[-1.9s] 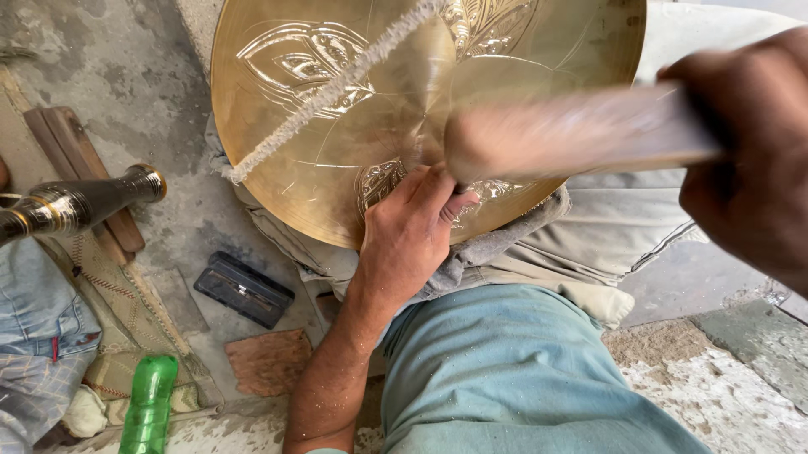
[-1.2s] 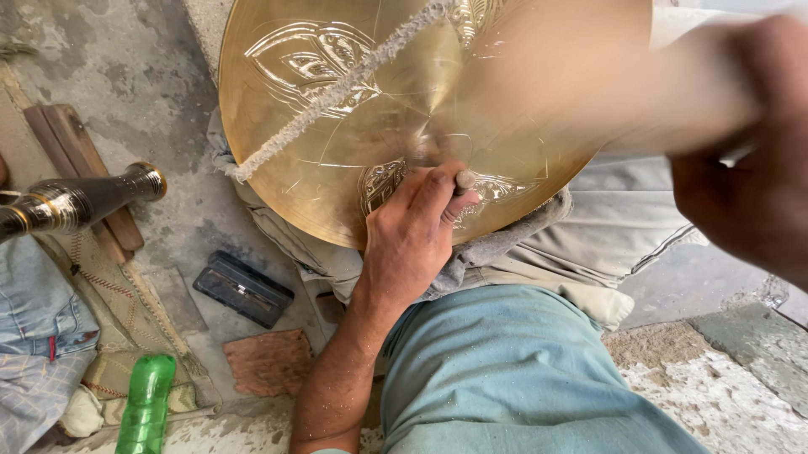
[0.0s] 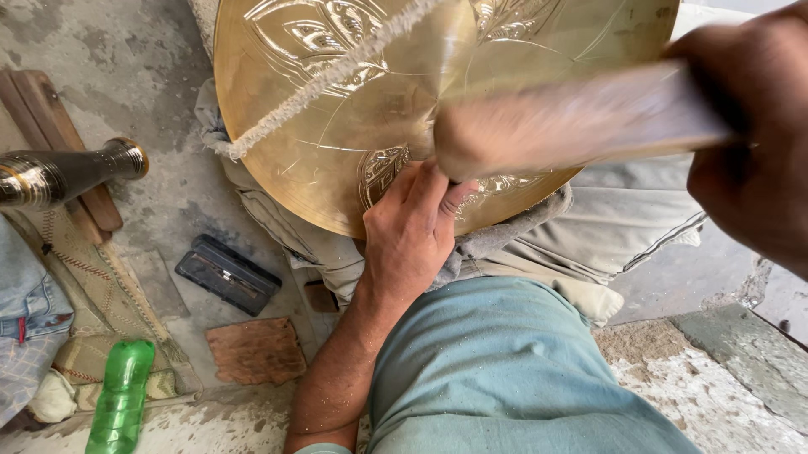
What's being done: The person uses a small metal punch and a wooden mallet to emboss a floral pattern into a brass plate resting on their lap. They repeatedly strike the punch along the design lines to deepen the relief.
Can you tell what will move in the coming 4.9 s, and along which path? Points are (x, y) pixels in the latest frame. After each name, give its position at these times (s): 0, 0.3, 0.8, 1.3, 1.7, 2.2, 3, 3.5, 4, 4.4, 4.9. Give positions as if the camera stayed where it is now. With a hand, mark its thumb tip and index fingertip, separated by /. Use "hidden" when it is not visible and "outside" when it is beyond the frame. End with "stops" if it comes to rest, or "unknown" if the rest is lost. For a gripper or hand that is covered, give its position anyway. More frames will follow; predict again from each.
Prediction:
wooden mallet: (644, 113) (668, 85) (692, 70) (615, 115) (660, 69) (678, 62) (622, 88) (688, 135) (699, 90) (671, 112) (666, 108)
small metal punch: (455, 171) (452, 171) (457, 174) (451, 170) (446, 166) (441, 175) (439, 181) (465, 175) (465, 174) (470, 174) (476, 173)
left hand: (474, 182)/(457, 160) (474, 181)/(454, 147) (475, 182)/(456, 165) (468, 181)/(447, 153) (470, 180)/(444, 159) (464, 183)/(441, 162) (456, 184)/(433, 165) (481, 186)/(470, 144) (480, 185)/(469, 155) (479, 186)/(467, 162) (484, 188)/(475, 161)
right hand: (703, 124)/(670, 64) (712, 113)/(656, 45) (669, 121)/(669, 75) (695, 116)/(643, 45) (705, 137)/(657, 66) (704, 111)/(643, 56) (679, 123)/(632, 66) (752, 131)/(731, 47) (725, 124)/(695, 55) (714, 130)/(676, 71) (716, 124)/(676, 73)

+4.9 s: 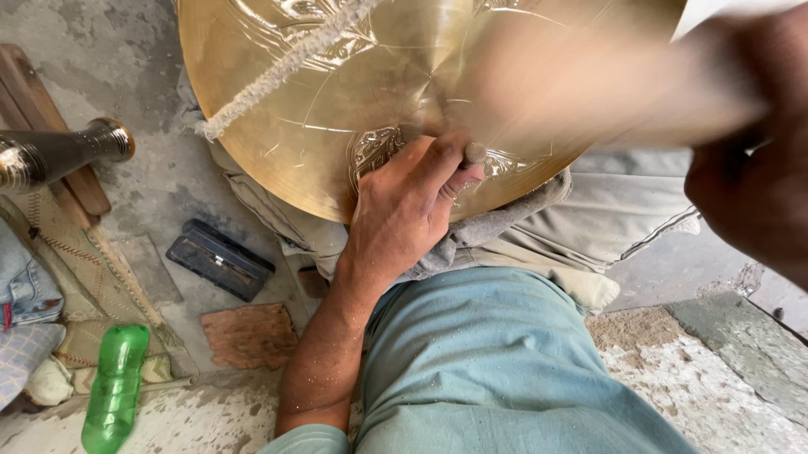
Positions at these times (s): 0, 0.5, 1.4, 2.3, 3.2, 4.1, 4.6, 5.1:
wooden mallet: (675, 88) (728, 88) (708, 97) (634, 116) (682, 149) (760, 144) (801, 100) (693, 23)
small metal punch: (472, 156) (477, 158) (435, 163) hidden (404, 172) (273, 285) (436, 150) (461, 139)
left hand: (480, 173)/(471, 144) (484, 173)/(478, 136) (462, 166)/(441, 145) (456, 170)/(442, 146) (420, 179)/(410, 163) (290, 274)/(281, 257) (465, 158)/(442, 137) (484, 152)/(461, 131)
right hand: (727, 106)/(689, 49) (719, 121)/(686, 64) (711, 138)/(699, 75) (706, 131)/(675, 75) (692, 179)/(697, 128) (693, 201)/(707, 154) (708, 177)/(763, 111) (776, 33)/outside

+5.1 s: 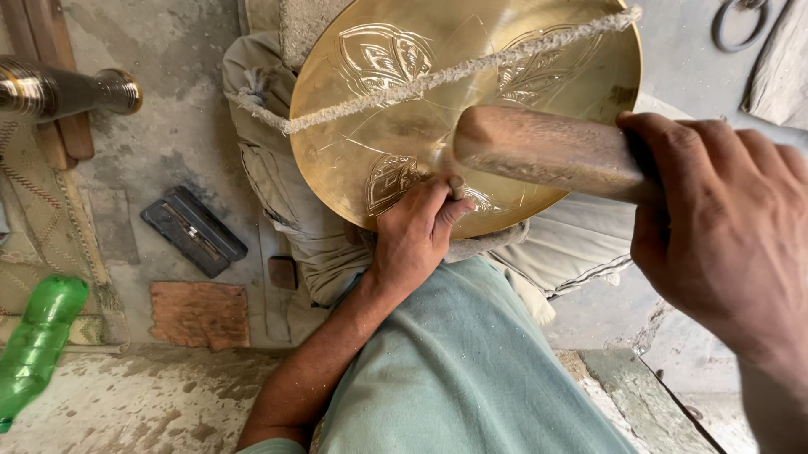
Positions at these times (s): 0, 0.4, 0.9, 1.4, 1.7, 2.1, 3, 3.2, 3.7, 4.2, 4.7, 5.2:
wooden mallet: (612, 161) (611, 147) (634, 141) (650, 144) (593, 182) (591, 168) (622, 197) (627, 198) (594, 212) (601, 190) (617, 213) (579, 219)
left hand: (469, 202)/(456, 182) (470, 200)/(456, 180) (470, 202)/(458, 184) (470, 200)/(459, 178) (470, 201)/(460, 178) (472, 202)/(462, 182) (472, 203)/(464, 179) (471, 205)/(463, 181) (469, 206)/(461, 183) (468, 210)/(466, 179) (471, 211)/(469, 179) (462, 216)/(473, 178)
right hand: (653, 181)/(641, 114) (647, 168)/(644, 90) (648, 186)/(642, 99) (641, 189)/(625, 123) (648, 211)/(648, 129) (634, 209)/(647, 113) (646, 223)/(633, 152) (641, 219)/(629, 145) (637, 246)/(629, 172) (616, 210)/(637, 150) (629, 236)/(627, 183) (614, 232)/(617, 188)

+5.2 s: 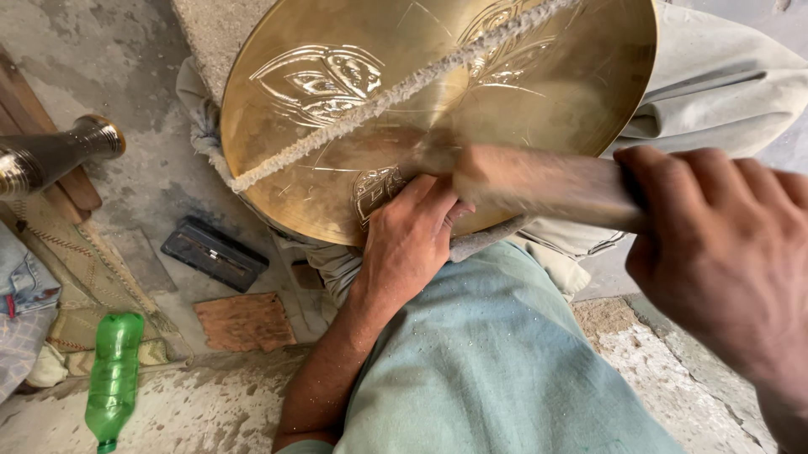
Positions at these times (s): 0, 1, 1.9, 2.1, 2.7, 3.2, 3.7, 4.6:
wooden mallet: (600, 192) (620, 120) (528, 154) (522, 153) (535, 170) (567, 134) (557, 158) (562, 142)
small metal punch: (449, 189) (415, 204) (417, 209) (417, 205) (418, 199) (418, 193) hidden hidden
left hand: (465, 206)/(468, 164) (441, 212)/(418, 207) (436, 207)/(411, 192) (435, 206)/(413, 194) (432, 208)/(418, 195) (436, 205)/(416, 192) (434, 208)/(408, 183) (430, 202)/(410, 187)
right hand: (644, 201)/(642, 149) (612, 170)/(535, 122) (608, 149)/(532, 104) (595, 144)/(521, 99) (624, 172)/(549, 109) (626, 171)/(549, 121) (654, 157)/(575, 91) (636, 160)/(547, 85)

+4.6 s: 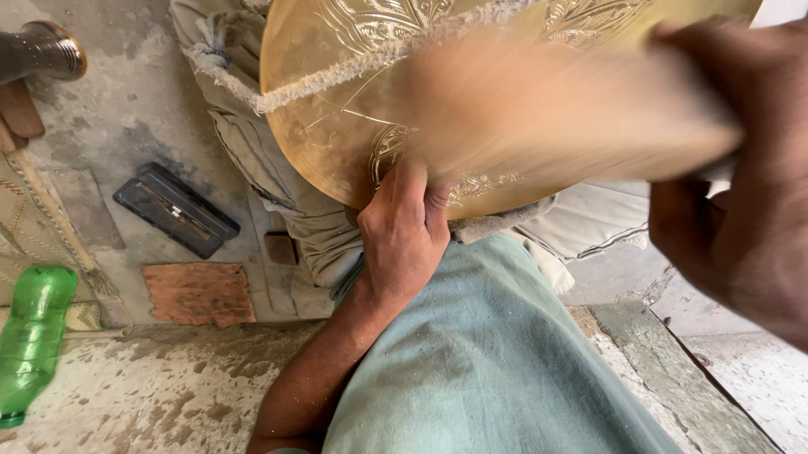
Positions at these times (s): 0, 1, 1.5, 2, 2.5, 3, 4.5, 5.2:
wooden mallet: (631, 113) (596, 156) (592, 154) (598, 160) (751, 144) (707, 137) (715, 203) (700, 219)
small metal punch: hidden hidden hidden hidden (493, 149) (486, 151) (524, 159) (527, 164)
left hand: (457, 171)/(437, 151) (451, 175)/(430, 153) (450, 182)/(440, 165) (453, 177)/(436, 158) (501, 173)/(498, 128) (496, 166)/(490, 152) (512, 178)/(528, 146) (504, 176)/(532, 154)
right hand: (700, 144)/(640, 42) (678, 167)/(643, 101) (677, 194)/(634, 93) (691, 176)/(653, 76) (742, 196)/(783, 115) (733, 173)/(745, 88) (673, 249)/(713, 196) (655, 248)/(710, 209)

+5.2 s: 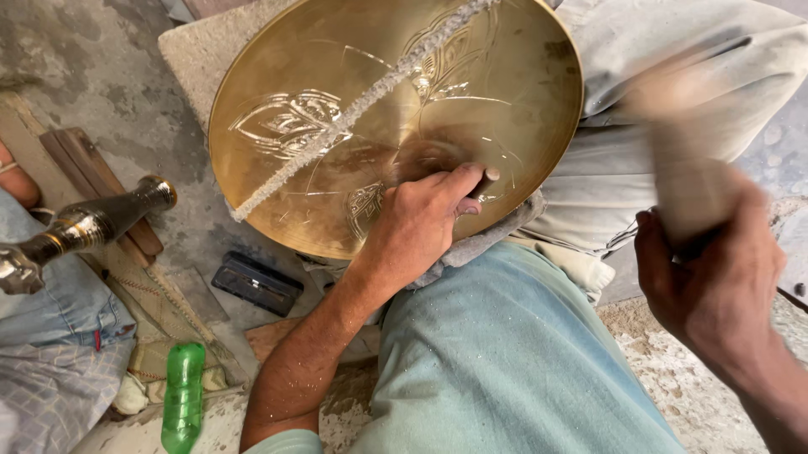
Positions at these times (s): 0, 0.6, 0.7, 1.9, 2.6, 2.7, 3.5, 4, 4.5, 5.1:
wooden mallet: (688, 183) (618, 218) (649, 196) (594, 203) (527, 130) (518, 123) (425, 127) (441, 125) (471, 144) (438, 160)
small metal punch: (485, 182) (480, 185) (483, 184) (436, 196) (388, 199) (391, 199) (381, 214) (384, 207) (390, 212) hidden
left hand: (469, 197)/(484, 172) (468, 196)/(479, 177) (468, 199)/(479, 176) (438, 203)/(436, 184) (409, 208)/(384, 192) (410, 207)/(385, 191) (396, 213)/(382, 215) (402, 209)/(382, 206) (406, 211)/(390, 211) (405, 214)/(392, 224)
right hand: (652, 223)/(694, 171) (643, 242)/(669, 193) (640, 241)/(675, 185) (618, 229)/(619, 166) (574, 173)/(554, 82) (538, 180)/(509, 78) (503, 128)/(418, 88) (505, 144)/(426, 89) (541, 113)/(469, 77) (499, 128)/(421, 112)

